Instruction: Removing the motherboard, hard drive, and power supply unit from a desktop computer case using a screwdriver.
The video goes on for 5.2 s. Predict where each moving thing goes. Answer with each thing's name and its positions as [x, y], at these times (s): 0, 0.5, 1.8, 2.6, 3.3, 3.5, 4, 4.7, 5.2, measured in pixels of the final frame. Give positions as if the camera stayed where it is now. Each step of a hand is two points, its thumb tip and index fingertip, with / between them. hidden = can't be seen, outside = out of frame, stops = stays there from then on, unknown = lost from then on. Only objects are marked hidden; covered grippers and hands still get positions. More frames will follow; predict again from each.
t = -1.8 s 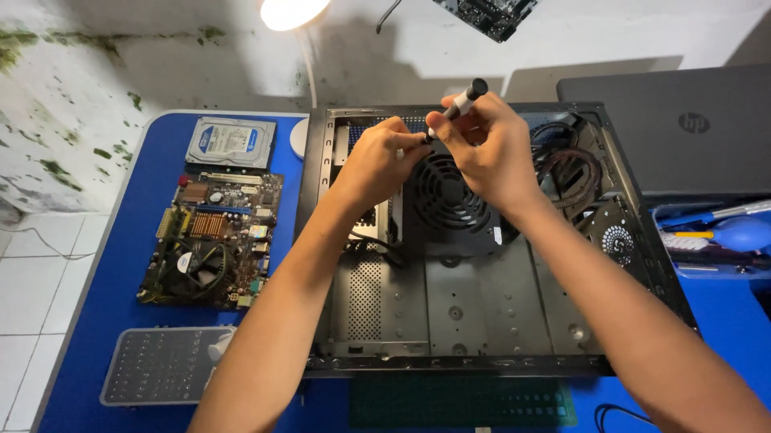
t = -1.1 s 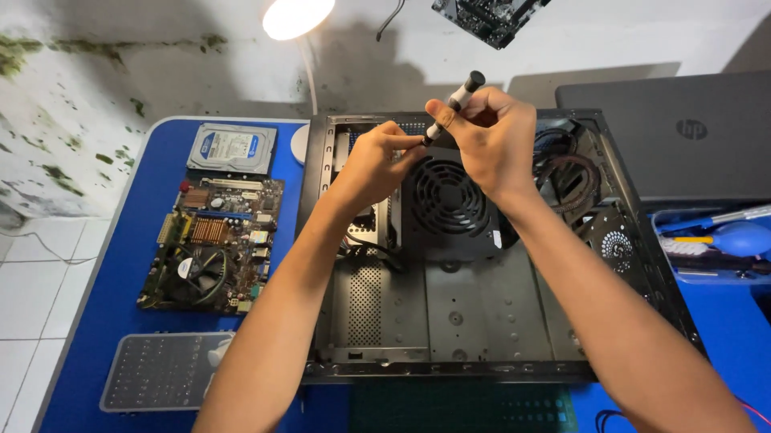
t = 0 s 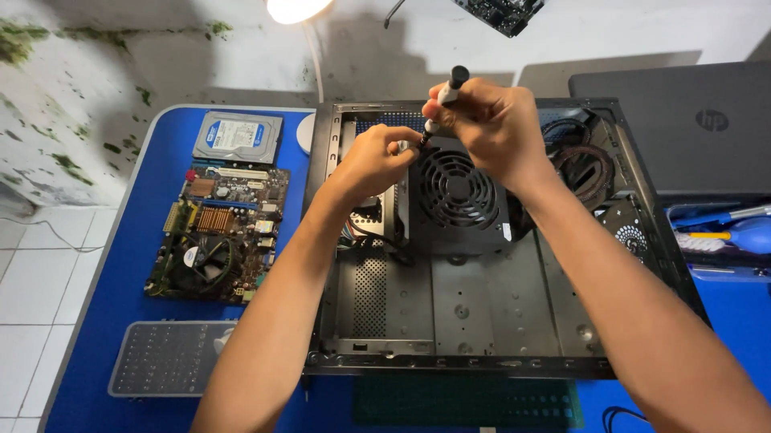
black and white screwdriver: [442, 105] [458, 93] [455, 95] [459, 92] [474, 100] [470, 100] [457, 95] stops
left hand: [412, 153]/[427, 152] [435, 140]/[437, 132] [431, 144]/[434, 138] [433, 143]/[432, 137] [440, 146]/[433, 140] [436, 143]/[443, 133] [437, 142]/[432, 137] [440, 143]/[427, 140] [438, 142]/[438, 136]
right hand: [431, 114]/[431, 108] [444, 95]/[450, 93] [442, 95]/[442, 93] [448, 83]/[459, 86] [456, 88]/[504, 101] [449, 90]/[491, 109] [450, 90]/[443, 84] [449, 81]/[451, 80] [451, 96]/[452, 71]

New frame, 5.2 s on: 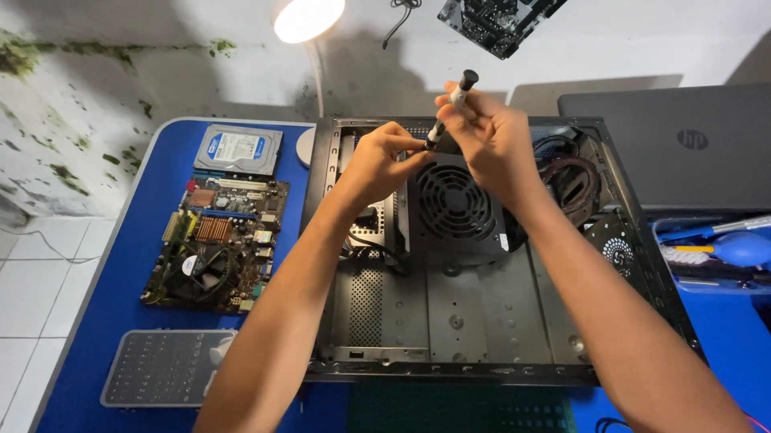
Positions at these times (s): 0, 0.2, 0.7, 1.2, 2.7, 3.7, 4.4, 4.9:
right hand: [445, 111]/[446, 88] [427, 112]/[451, 106] [436, 108]/[448, 98] [438, 113]/[447, 94] [442, 105]/[477, 117] [433, 115]/[448, 100] [440, 111]/[448, 109] [433, 111]/[454, 120]

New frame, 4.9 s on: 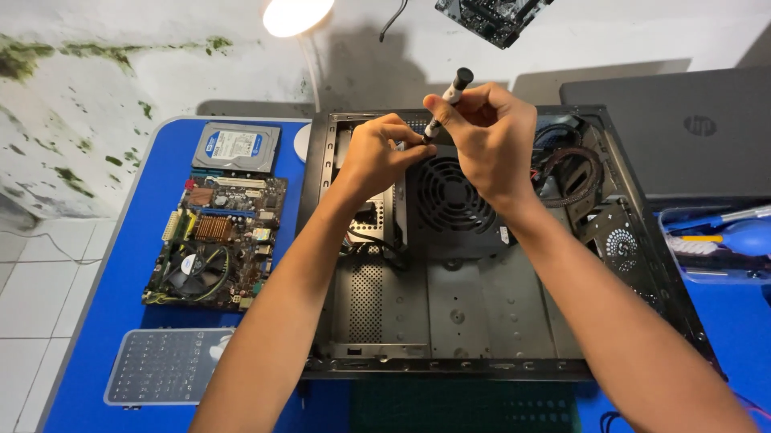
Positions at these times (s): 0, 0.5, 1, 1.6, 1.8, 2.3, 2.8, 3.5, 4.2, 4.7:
left hand: [437, 150]/[424, 150] [437, 146]/[436, 133] [435, 146]/[429, 145] [437, 147]/[420, 152] [438, 148]/[419, 151] [437, 146]/[436, 145] [440, 146]/[424, 149] [434, 146]/[432, 143] [436, 150]/[422, 151] [438, 152]/[422, 153]
right hand: [428, 103]/[449, 111] [448, 93]/[439, 89] [447, 85]/[474, 113] [432, 98]/[469, 105] [441, 92]/[477, 116] [439, 95]/[443, 86] [447, 97]/[456, 80] [446, 98]/[441, 78] [439, 103]/[432, 105] [433, 108]/[449, 108]

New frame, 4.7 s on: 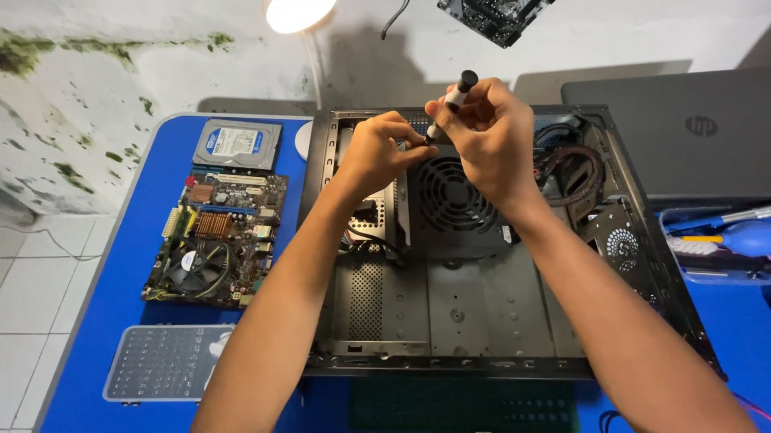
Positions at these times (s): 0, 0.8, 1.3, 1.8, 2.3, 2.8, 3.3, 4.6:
black and white screwdriver: [449, 108] [455, 100] [464, 97] [491, 99] [475, 120] [473, 197] [470, 227] [449, 281]
left hand: [439, 151]/[423, 152] [419, 158]/[423, 148] [422, 154]/[419, 156] [428, 130]/[426, 130] [435, 144]/[433, 125] [414, 146]/[392, 129] [418, 144]/[399, 164] [406, 133]/[397, 160]
right hand: [435, 107]/[451, 108] [458, 95]/[458, 70] [464, 90]/[466, 69] [461, 99]/[479, 137] [440, 137]/[446, 136] [452, 221]/[457, 224] [445, 253]/[454, 269] [467, 288]/[472, 289]

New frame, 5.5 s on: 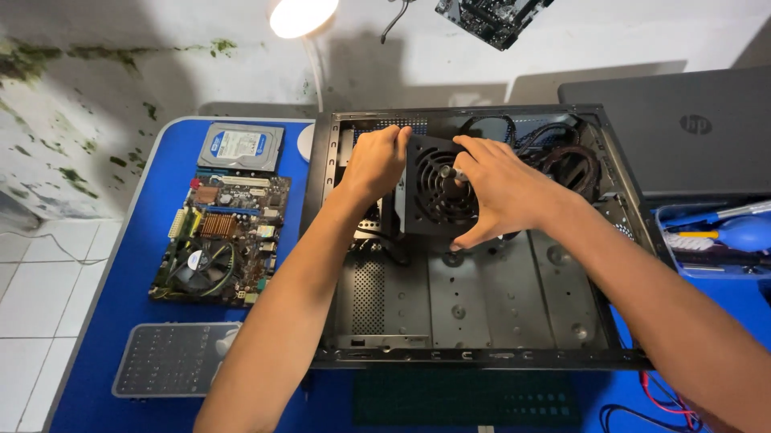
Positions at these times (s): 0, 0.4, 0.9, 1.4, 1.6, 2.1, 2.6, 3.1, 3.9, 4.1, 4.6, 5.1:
black and white screwdriver: [455, 176] [456, 174] [457, 173] [463, 167] [493, 128] [464, 77] [453, 94] [449, 99] [443, 95] stops
left hand: [408, 129]/[398, 155] [409, 129]/[399, 157] [405, 128]/[398, 154] [405, 130]/[399, 156] [399, 127]/[394, 150] [392, 128]/[405, 123] [395, 136]/[411, 132] [395, 137]/[411, 133] [405, 135]/[418, 132] [407, 138]/[417, 136] [419, 136]/[424, 130] [420, 134]/[424, 130]
right hand: [454, 256]/[466, 186] [454, 258]/[467, 187] [452, 256]/[467, 188] [450, 247]/[471, 182] [459, 142]/[479, 150] [448, 56]/[457, 94] [444, 70]/[459, 100] [438, 76]/[452, 99] [432, 79]/[445, 96] [431, 81]/[461, 88] [428, 85]/[451, 95] [433, 87]/[449, 91]

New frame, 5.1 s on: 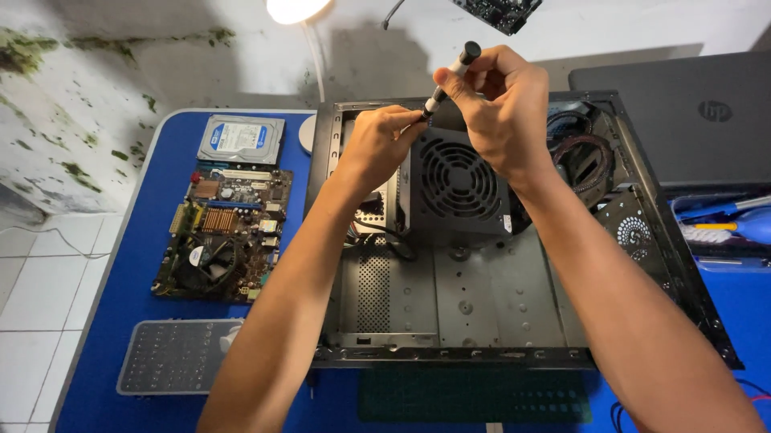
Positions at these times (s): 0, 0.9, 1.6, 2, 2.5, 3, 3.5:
black and white screwdriver: [449, 82] [444, 82] [434, 78] [452, 81] stops
right hand: [440, 74]/[457, 78] [430, 74]/[458, 78] [432, 74]/[431, 70] [432, 74]/[459, 80] [433, 67]/[451, 75] [432, 78]/[435, 65] [433, 66]/[462, 78]

